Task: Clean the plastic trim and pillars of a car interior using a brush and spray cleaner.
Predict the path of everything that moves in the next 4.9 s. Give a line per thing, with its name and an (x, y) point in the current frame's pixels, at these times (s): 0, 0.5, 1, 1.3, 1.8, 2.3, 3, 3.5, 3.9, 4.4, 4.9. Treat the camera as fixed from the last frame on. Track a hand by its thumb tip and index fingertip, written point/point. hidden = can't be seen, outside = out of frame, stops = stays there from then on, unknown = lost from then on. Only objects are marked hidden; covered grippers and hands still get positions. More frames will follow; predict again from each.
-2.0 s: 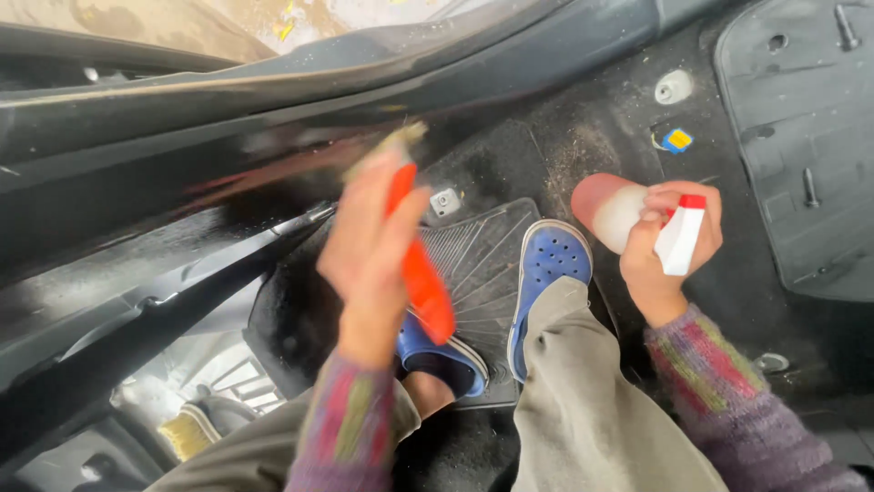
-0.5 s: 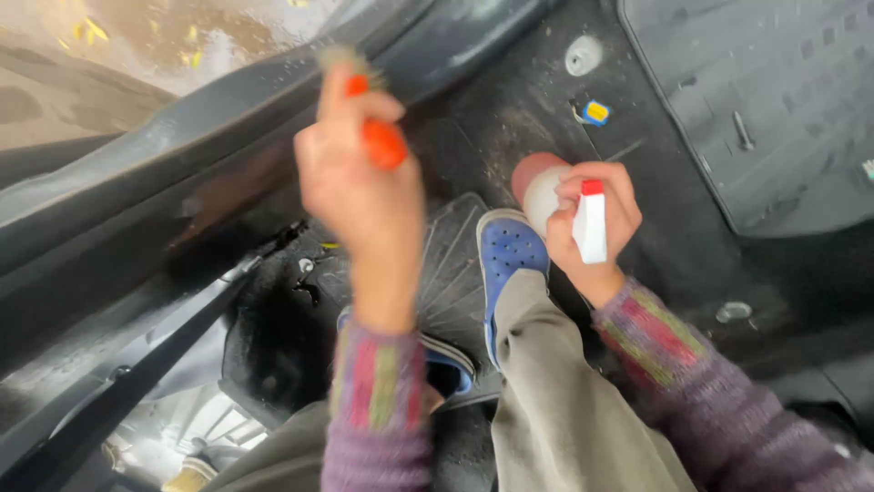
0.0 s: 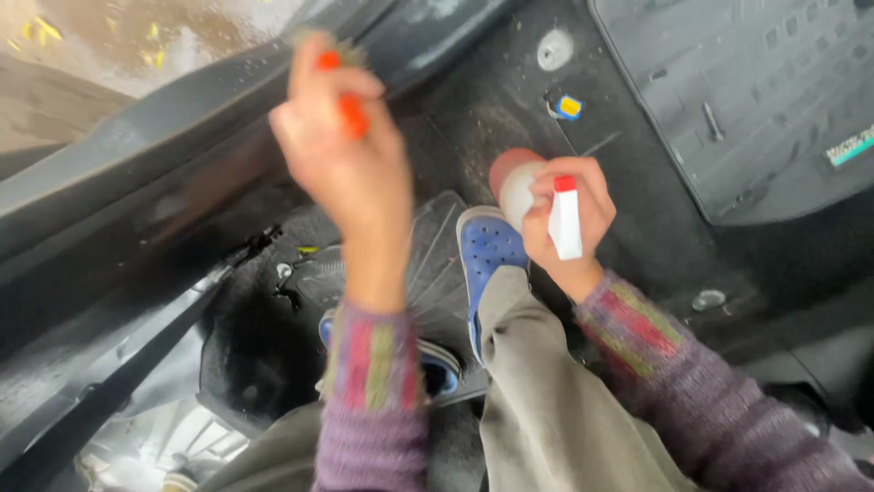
orange-handled paintbrush: (341, 90) (327, 95) (128, 422) (290, 272) (284, 317) (336, 238) (267, 281) (273, 280) (308, 258) (290, 389) (256, 394)
spray bottle of orange cleaner: (538, 200) (532, 198) (563, 212) (522, 208) outside (404, 478) (370, 339) (312, 362) (305, 362) (361, 337) (344, 317)
left hand: (382, 87)/(383, 76) (369, 96)/(373, 84) (200, 324)/(205, 337) (261, 287)/(268, 281) (270, 320)/(270, 305) (325, 242)/(332, 228) (305, 264)/(300, 254) (307, 277)/(301, 278) (318, 260)/(314, 259) (322, 395)/(317, 371) (306, 413)/(270, 390)
right hand: (541, 195)/(540, 189) (539, 193)/(539, 184) (557, 200)/(559, 195) (536, 194)/(535, 194) outside (392, 454)/(375, 457) (363, 322)/(343, 310) (306, 351)/(279, 340) (300, 352)/(273, 342) (322, 326)/(326, 321) (301, 303)/(311, 296)

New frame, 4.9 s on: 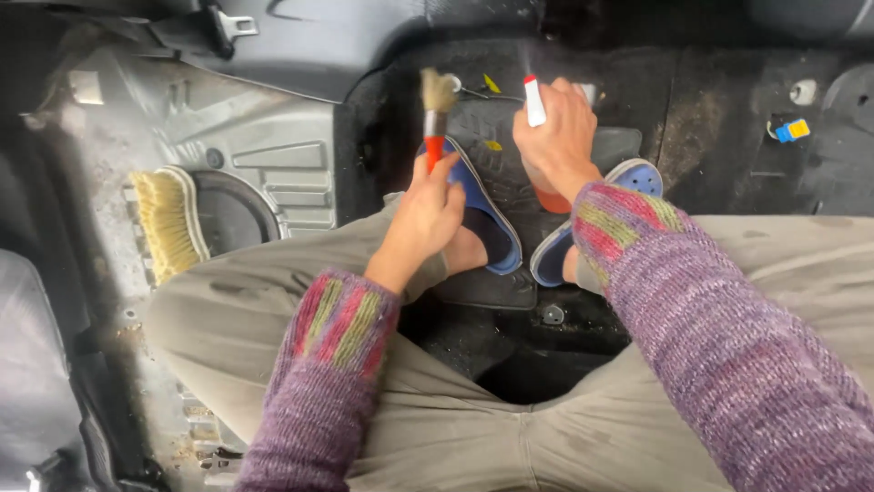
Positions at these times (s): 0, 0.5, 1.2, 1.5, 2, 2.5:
orange-handled paintbrush: (434, 144) (448, 76) (450, 87) (573, 79) (544, 78) (492, 59)
spray bottle of orange cleaner: (545, 148) (564, 149) (651, 210) (643, 214) (652, 197) (654, 199)
left hand: (458, 196)/(453, 149) (475, 89)/(446, 63) (478, 82)/(459, 65) (558, 90)/(549, 68) (537, 83)/(523, 56) (484, 81)/(479, 61)
right hand: (528, 106)/(534, 110) (543, 114)/(549, 116) (621, 252)/(593, 223) (622, 277)/(581, 243) (633, 271)/(591, 234) (634, 296)/(608, 268)

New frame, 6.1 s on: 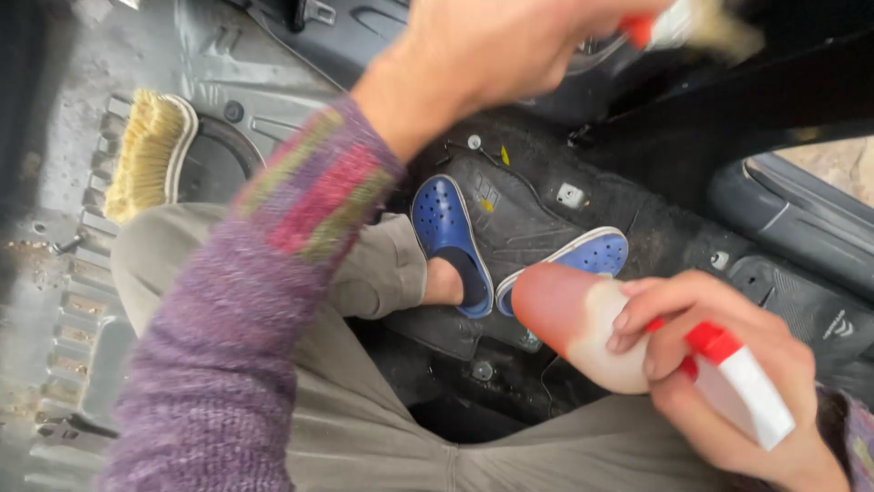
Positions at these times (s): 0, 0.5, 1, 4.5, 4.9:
orange-handled paintbrush: (642, 27) hidden hidden (592, 146) (536, 140)
spray bottle of orange cleaner: (631, 342) (717, 268) (853, 287) outside (835, 357)
black seat belt: (731, 79) (731, 79) hidden (772, 250) (762, 256)
left hand: (574, 59)/(631, 31) outside (856, 61)/outside (586, 161)/(589, 151) (530, 136)/(525, 127)
right hand: (634, 388)/(634, 377) (766, 249)/(764, 207) outside outside (840, 344)/(869, 332)

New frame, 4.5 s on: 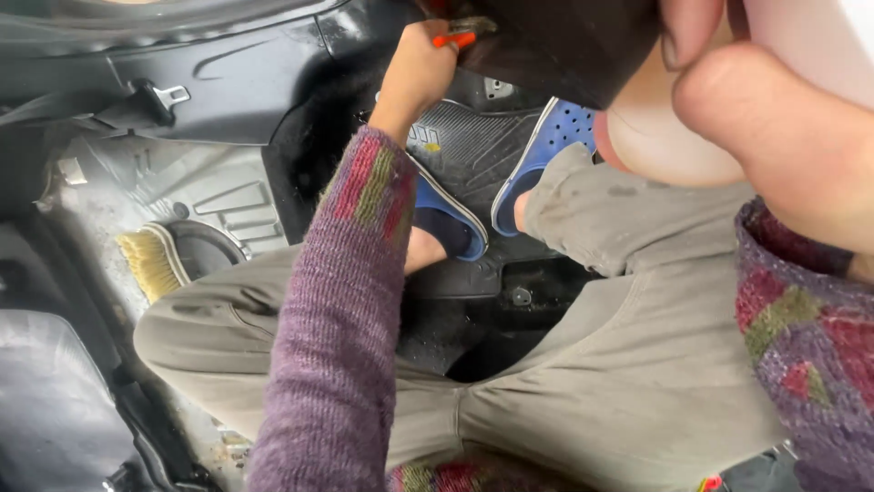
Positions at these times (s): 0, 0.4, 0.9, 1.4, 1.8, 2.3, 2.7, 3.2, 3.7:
orange-handled paintbrush: (457, 38) (417, 68) (414, 51) (503, 16) outside outside outside outside outside
spray bottle of orange cleaner: (710, 102) (678, 147) (678, 108) (749, 24) (787, 13) (774, 44) (790, 44) (757, 63) (743, 62)
black seat belt: (594, 48) (595, 56) (580, 27) outside outside outside outside outside outside
left hand: (459, 58)/(463, 43) (405, 69)/(401, 62) (409, 71)/(405, 51) (504, 19)/outside outside outside outside outside outside
right hand: (741, 114)/(741, 80) (679, 126)/(696, 93) (671, 79)/(675, 55) outside outside outside outside outside outside

